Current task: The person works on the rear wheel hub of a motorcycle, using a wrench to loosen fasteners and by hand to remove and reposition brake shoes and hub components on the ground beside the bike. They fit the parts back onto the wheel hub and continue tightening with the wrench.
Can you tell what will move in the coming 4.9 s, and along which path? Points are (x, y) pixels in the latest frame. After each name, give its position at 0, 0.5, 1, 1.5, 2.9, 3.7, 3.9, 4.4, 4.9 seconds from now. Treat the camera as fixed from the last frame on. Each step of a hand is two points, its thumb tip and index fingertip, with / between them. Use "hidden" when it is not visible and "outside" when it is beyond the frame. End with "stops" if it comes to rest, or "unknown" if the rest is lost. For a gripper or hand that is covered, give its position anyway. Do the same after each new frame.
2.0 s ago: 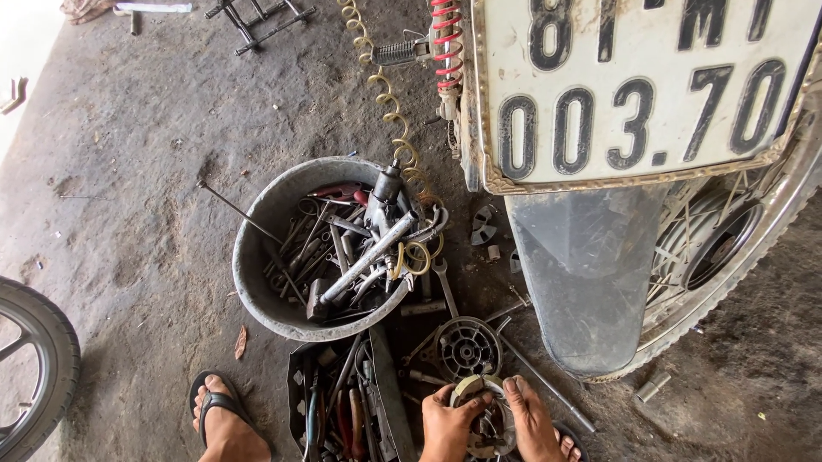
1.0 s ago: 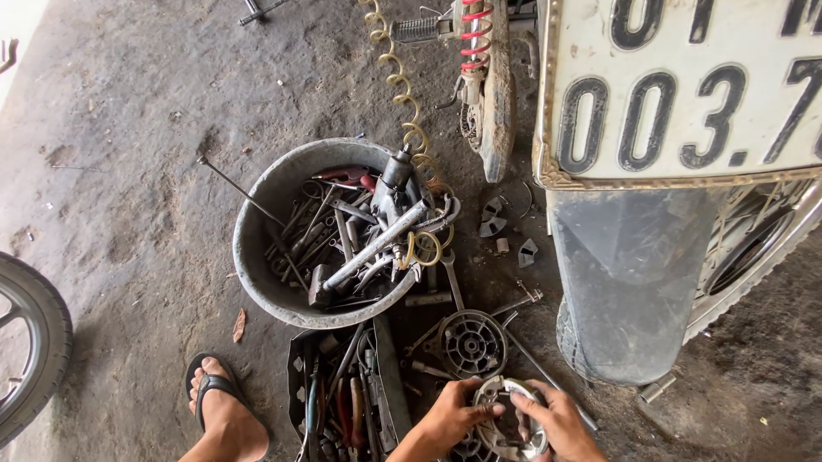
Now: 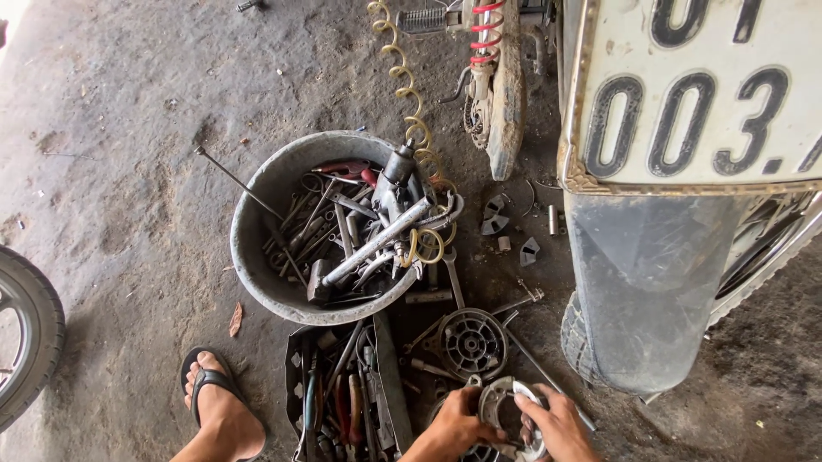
ring-shaped pair of brake shoes: (514, 417) (524, 418) (525, 413) (531, 417) (515, 420) (513, 421) (503, 412) (462, 366) (484, 366)
black round brake backing plate: (473, 344) (473, 344) (473, 344) (473, 344) (473, 344) (467, 357) (462, 366) stops
left hand: (500, 435)/(498, 396) (510, 434)/(503, 393) (510, 433)/(509, 393) (507, 405)/(499, 377) (464, 344)/(460, 312) (458, 350)/(455, 315) (457, 361)/(451, 345) (435, 323)/(440, 336) (443, 324)/(445, 321)
right hand: (520, 394)/(535, 387) (530, 397)/(530, 396) (529, 390)/(532, 389) (541, 399)/(536, 396) (532, 407)/(524, 403) (531, 407)/(522, 400) (519, 395)/(511, 393) (476, 353)/(471, 357) (501, 359)/(495, 356)

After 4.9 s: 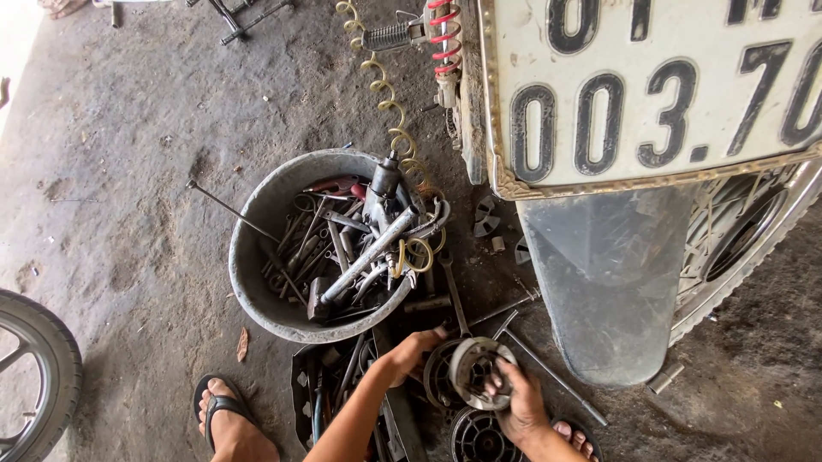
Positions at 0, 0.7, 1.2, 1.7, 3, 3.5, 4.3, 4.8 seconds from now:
ring-shaped pair of brake shoes: (484, 372) (505, 374) (457, 370) (448, 368) (492, 348) (504, 352) stops
black round brake backing plate: (455, 375) (452, 361) (449, 363) (442, 364) (487, 351) (498, 352) (498, 354) (503, 349)
left hand: (441, 333)/(445, 330) (446, 356)/(435, 340) (448, 374)/(444, 358) (439, 371)/(423, 352) (488, 358)/(475, 307) (477, 384)/(498, 316) (505, 349)/(472, 308) (497, 329)/(462, 308)
right hand: (500, 363)/(495, 360) (521, 361)/(514, 355) (460, 359)/(460, 361) (445, 359)/(466, 344) (506, 334)/(500, 318) (511, 341)/(513, 322) (504, 342)/(504, 323) (503, 341)/(502, 319)

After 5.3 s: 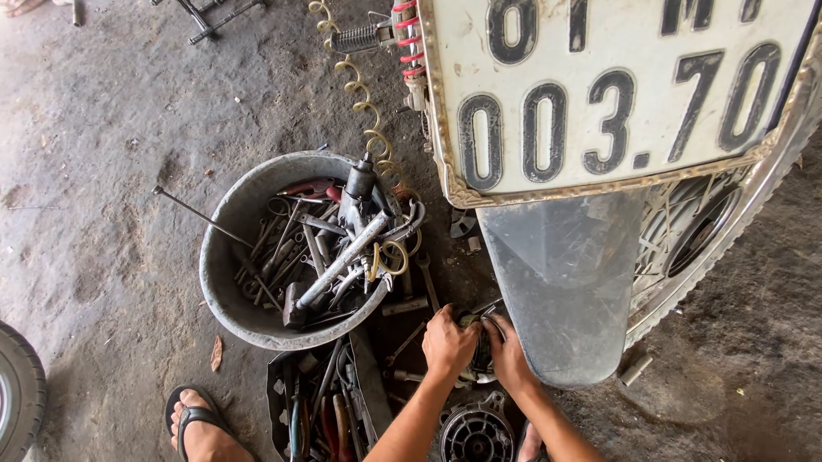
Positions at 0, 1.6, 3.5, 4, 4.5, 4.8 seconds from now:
ring-shaped pair of brake shoes: (478, 346) (434, 376) (701, 241) hidden hidden hidden
black round brake backing plate: (477, 346) (430, 368) (773, 254) (745, 241) (702, 248) (742, 232)
left hand: (478, 325)/(450, 307) (425, 360)/(421, 333) unknown
right hand: (486, 324)/(489, 315) (449, 367)/(441, 328) (707, 279)/(779, 220) (662, 267)/(750, 193) (630, 292)/(696, 214) (684, 294)/(759, 247)

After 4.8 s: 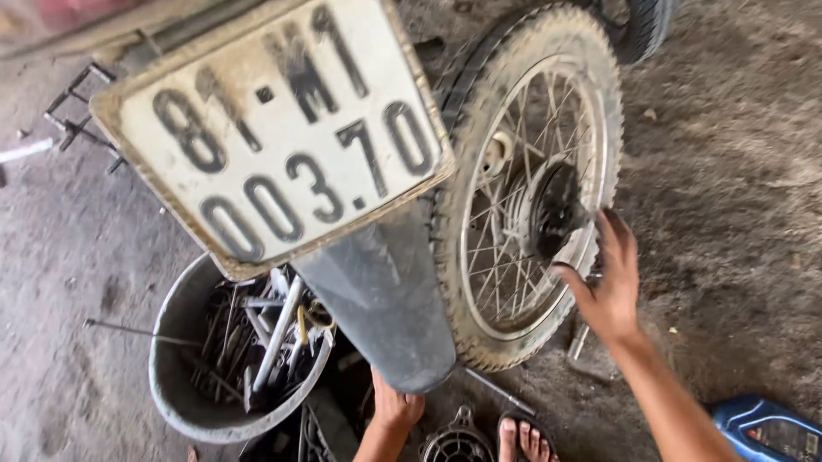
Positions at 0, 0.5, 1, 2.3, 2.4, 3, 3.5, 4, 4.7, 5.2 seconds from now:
silver brake backing plate with lever: (457, 449) (460, 446) (462, 414) (447, 377) (446, 374) (450, 376) (448, 379) (448, 377) (457, 387) (420, 389)
long T-handle socket wrench: (495, 389) (495, 389) (495, 389) (495, 389) (495, 389) (495, 389) (495, 389) (519, 353) (513, 425) (565, 419)
left hand: (415, 373)/(411, 354) (445, 448)/(426, 425) (424, 449)/(426, 427) (395, 395)/(401, 396) (402, 402)/(408, 402) (436, 415)/(440, 417) (432, 418)/(434, 420) (420, 411)/(417, 412) (464, 409)/(470, 347) (392, 378)/(381, 362)
right hand: (555, 271)/(594, 216) (474, 427)/(469, 393) (510, 380)/(497, 371) (446, 362)/(467, 332) (445, 359)/(459, 328) (497, 376)/(497, 353) (573, 374)/(577, 362) (542, 382)/(546, 362) (502, 424)/(494, 417) (631, 359)/(622, 364)

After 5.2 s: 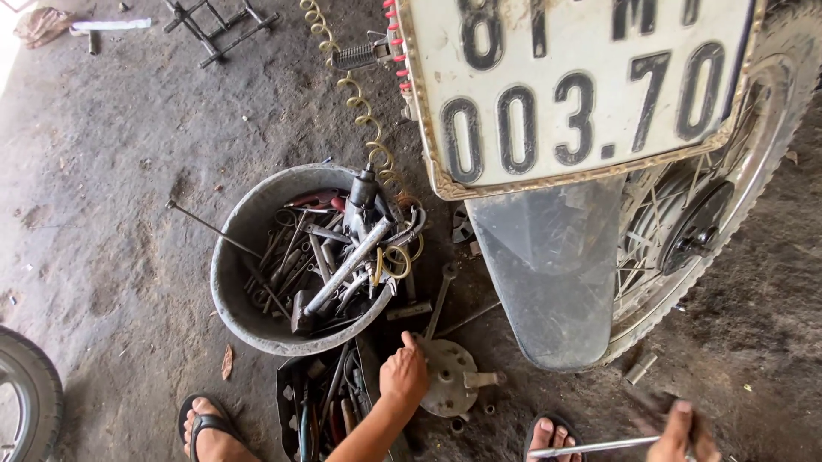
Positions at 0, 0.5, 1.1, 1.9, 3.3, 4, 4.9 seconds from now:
silver brake backing plate with lever: (444, 377) (438, 386) (445, 398) (445, 402) (446, 398) stops
long T-handle socket wrench: (601, 445) (566, 418) (540, 398) (534, 392) (536, 361) (564, 376) (582, 389)
left hand: (421, 360)/(410, 341) (485, 385)/(470, 364) (477, 365)/(462, 363) (477, 362)/(460, 361) (478, 361)/(462, 357) (473, 352)/(459, 351) (475, 347)/(451, 342)

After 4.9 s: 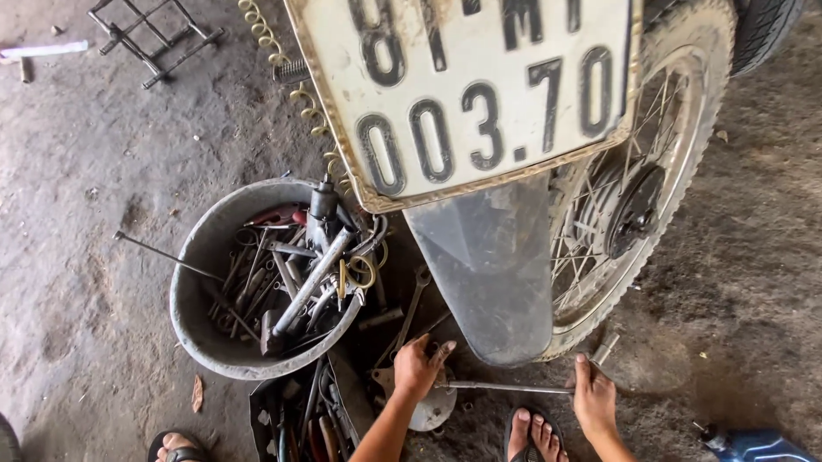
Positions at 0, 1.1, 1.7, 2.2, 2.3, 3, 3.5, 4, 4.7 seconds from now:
long T-handle socket wrench: (509, 388) (526, 390) (526, 387) (528, 396) (528, 394) (515, 388) (511, 383) (516, 387) (514, 380)
left hand: (453, 345)/(429, 342) (463, 357)/(437, 348) (460, 360)/(438, 354) (459, 358)/(439, 351) (458, 360)/(440, 347) (453, 350)/(440, 344) (451, 344)/(436, 333) (389, 342)/(387, 327) (395, 374)/(389, 367)
right hand: (583, 361)/(571, 378) (588, 367)/(584, 389) (590, 361)/(589, 385) (584, 386)/(591, 400) (583, 385)/(590, 401) (568, 380)/(573, 394) (567, 374)/(574, 375) (566, 373)/(578, 376) (564, 370)/(572, 383)

